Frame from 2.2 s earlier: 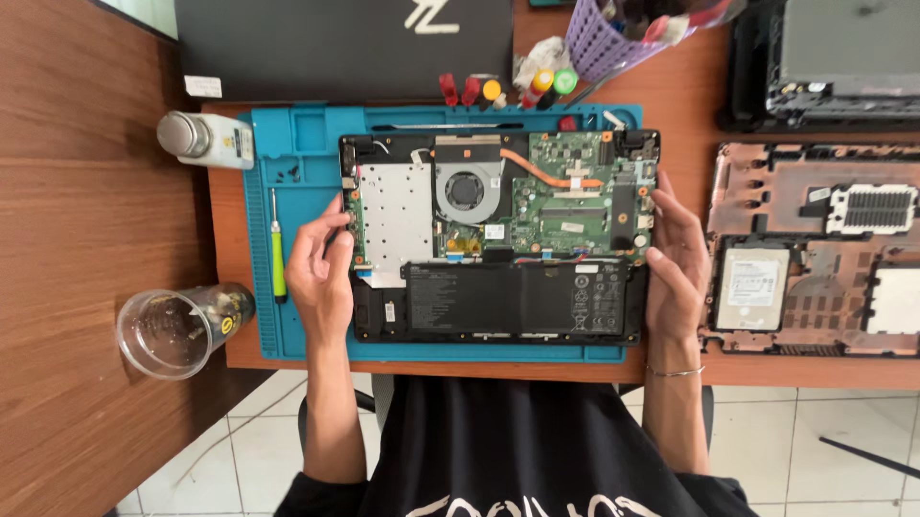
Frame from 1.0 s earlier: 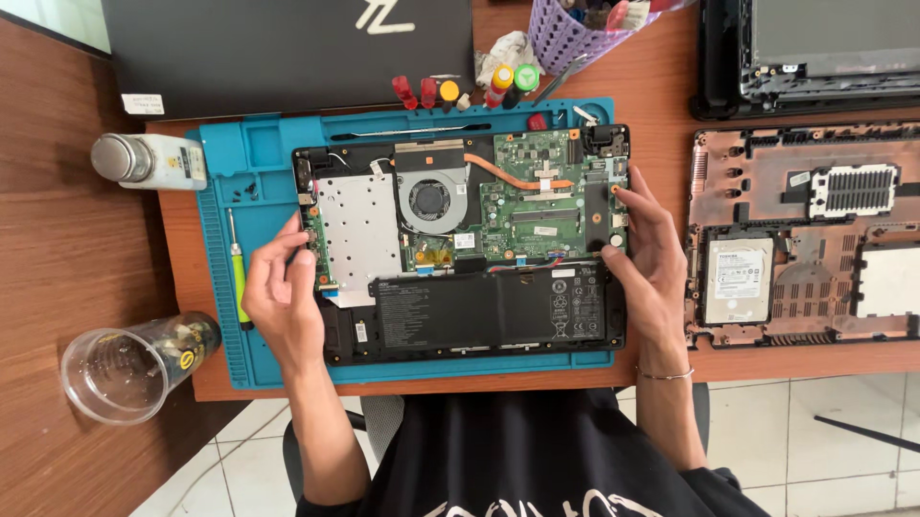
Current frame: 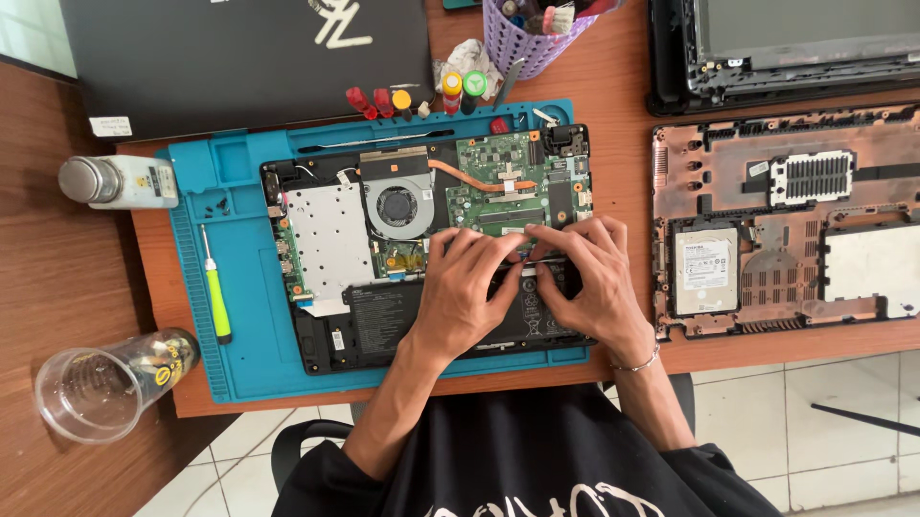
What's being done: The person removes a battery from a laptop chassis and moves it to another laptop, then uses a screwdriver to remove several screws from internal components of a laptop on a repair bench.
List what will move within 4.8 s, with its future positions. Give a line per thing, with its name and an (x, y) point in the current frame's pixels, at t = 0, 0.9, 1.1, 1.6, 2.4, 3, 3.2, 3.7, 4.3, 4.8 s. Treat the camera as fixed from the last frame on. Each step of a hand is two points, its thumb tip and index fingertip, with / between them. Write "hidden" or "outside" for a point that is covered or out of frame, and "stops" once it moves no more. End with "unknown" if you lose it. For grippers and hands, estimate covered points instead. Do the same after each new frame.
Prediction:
left hand: (520, 266)/(520, 237) (519, 267)/(517, 242) (519, 265)/(517, 245) (517, 266)/(517, 241) (519, 267)/(518, 248) (519, 267)/(516, 250) (519, 267)/(515, 252) (518, 268)/(517, 253) (514, 267)/(517, 254) (469, 275)/(482, 263)
right hand: (542, 267)/(531, 225) (543, 264)/(537, 224) (543, 263)/(536, 223) (543, 262)/(537, 225) (544, 264)/(539, 229) (544, 264)/(539, 232) (544, 263)/(539, 233) (546, 265)/(539, 233) (549, 268)/(544, 232) (541, 303)/(557, 253)

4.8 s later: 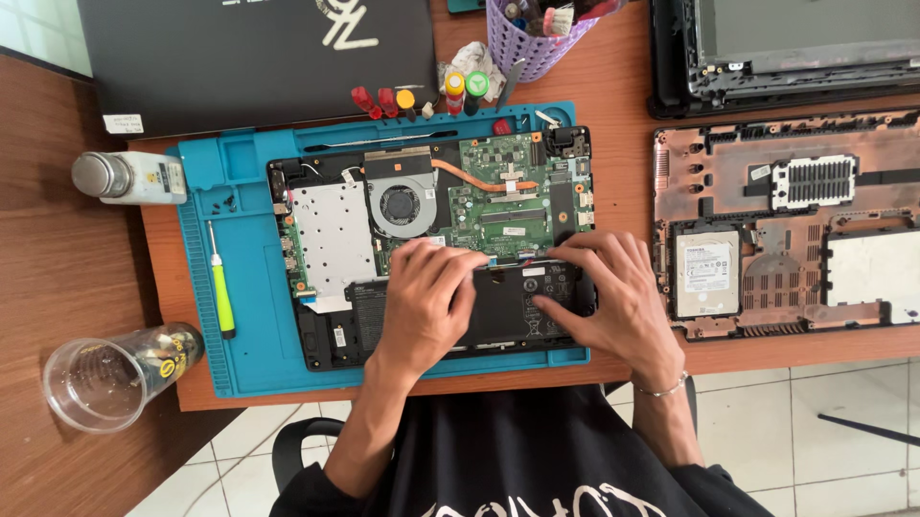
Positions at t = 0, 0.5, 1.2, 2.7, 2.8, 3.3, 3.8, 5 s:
flat black laptop battery: (471, 307) (471, 307) (461, 313) (462, 315) (457, 308) (443, 286) (446, 289) (454, 280)
left hand: (468, 270)/(480, 258) (361, 294)/(380, 272) (330, 310)/(341, 283) (344, 298)/(338, 288) (337, 290)/(330, 282) (313, 269)/(309, 259) (313, 264)/(314, 255) (406, 311)/(384, 258)
right hand: (539, 299)/(555, 249) (538, 337)/(549, 261) (537, 347)/(548, 262) (563, 276)/(560, 263) (561, 264)/(558, 253) (576, 240)/(559, 219) (553, 272)/(541, 223) (549, 262)/(542, 220)

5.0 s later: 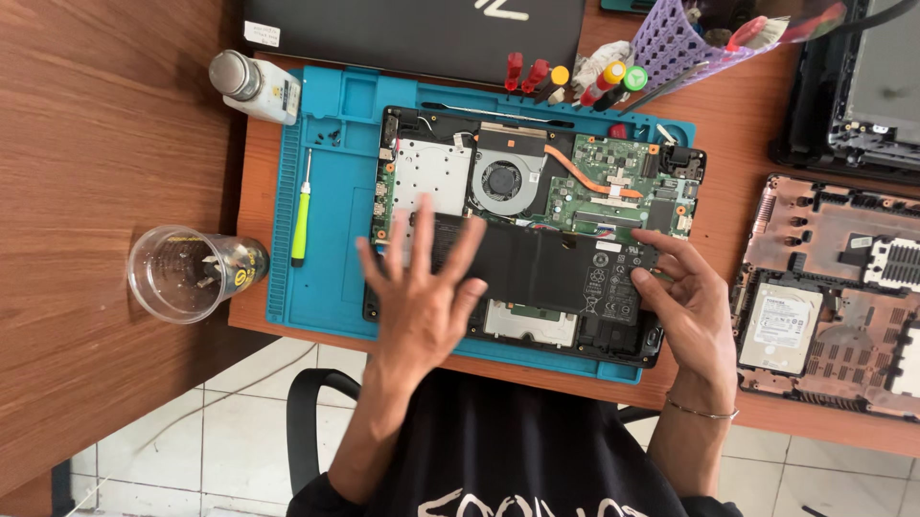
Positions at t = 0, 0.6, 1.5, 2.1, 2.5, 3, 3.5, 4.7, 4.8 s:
left hand: (480, 281)/(476, 225) (512, 280)/(498, 218) (506, 281)/(499, 226) (559, 307)/(569, 252) (561, 308)/(567, 247) (564, 296)/(568, 240) (457, 261)/(423, 208) (500, 340)/(495, 286) (476, 332)/(460, 276)

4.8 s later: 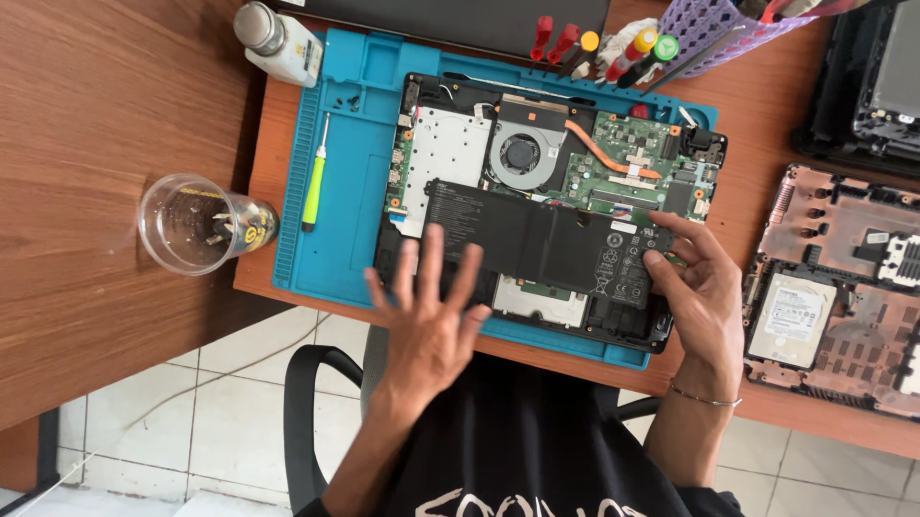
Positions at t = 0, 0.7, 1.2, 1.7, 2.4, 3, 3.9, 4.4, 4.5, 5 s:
left hand: (486, 306)/(474, 250) (475, 296)/(465, 240) (473, 268)/(463, 216) (443, 230)/(422, 181) (457, 231)/(442, 187) (573, 328)/(584, 284) (591, 305)/(605, 239) (610, 304)/(624, 233) (620, 305)/(646, 242) (636, 301)/(654, 240)
right hand: (648, 257)/(654, 215) (647, 256)/(653, 214) (647, 257)/(652, 217) (646, 257)/(652, 216) (650, 258)/(656, 216) (649, 258)/(656, 219) (663, 256)/(652, 221) (687, 250)/(653, 226) (702, 244)/(655, 222) (722, 245)/(667, 216)

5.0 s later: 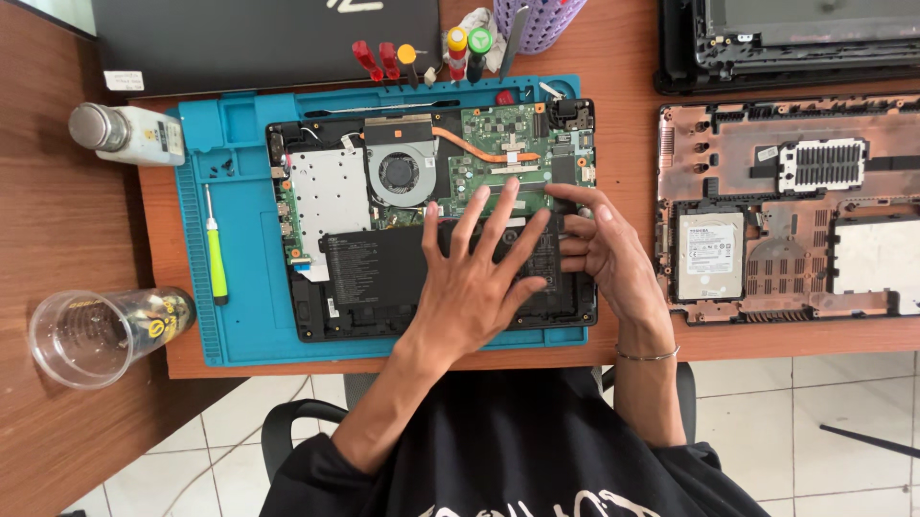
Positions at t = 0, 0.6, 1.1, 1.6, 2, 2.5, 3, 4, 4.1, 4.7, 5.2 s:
flat black laptop battery: (443, 263) (450, 267) (455, 279) (452, 272) (436, 273) (440, 261) (455, 270) (468, 255) (475, 244) (585, 241) (722, 239)
left hand: (547, 282)/(545, 219) (389, 262)/(371, 232) (341, 255)/(326, 249) (331, 264)/(331, 252) (326, 301)/(321, 291) (327, 293)/(319, 283) (333, 316)/(332, 303) (338, 250)/(350, 238) (347, 246)/(356, 232) (462, 237)/(453, 220) (615, 276)/(599, 218)
right hand: (602, 206)/(554, 191) (543, 261)/(540, 214) (568, 250)/(561, 219) (575, 242)/(572, 243) (574, 263)/(571, 255) (583, 258)/(580, 263) (589, 245)/(607, 239) (595, 229)/(586, 217) (604, 234)/(600, 203) (717, 229)/(716, 214) (866, 233)/(847, 221)

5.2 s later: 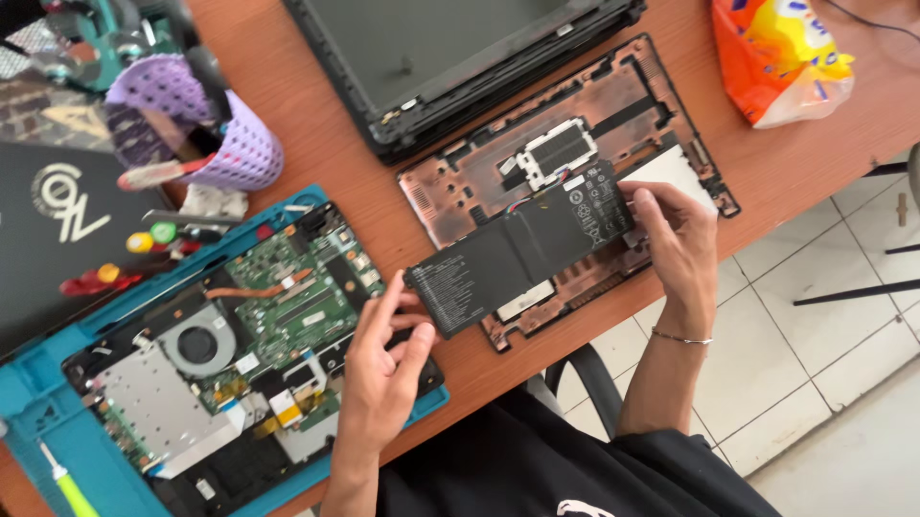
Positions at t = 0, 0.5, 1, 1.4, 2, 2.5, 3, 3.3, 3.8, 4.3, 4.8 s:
flat black laptop battery: (519, 247) (589, 229) (600, 220) (599, 228) stops
left hand: (427, 327)/(402, 276) (498, 306)/(467, 249) (508, 304)/(481, 241) (494, 311)/(477, 252) (329, 335)/(343, 337) (145, 422)/(112, 406) (129, 428)/(121, 400) (104, 433)/(116, 396) (84, 459)/(105, 399) (116, 435)/(121, 397) (136, 415)/(135, 396)
right hand: (638, 190)/(624, 183) (714, 175)/(697, 176) (732, 169)/(715, 172) (716, 181)/(720, 166) (579, 238)/(587, 235) (428, 272)/(427, 242) (399, 272)/(392, 220) (410, 274)/(404, 222) (410, 279)/(406, 224) (397, 285)/(393, 225) (395, 292)/(388, 228)

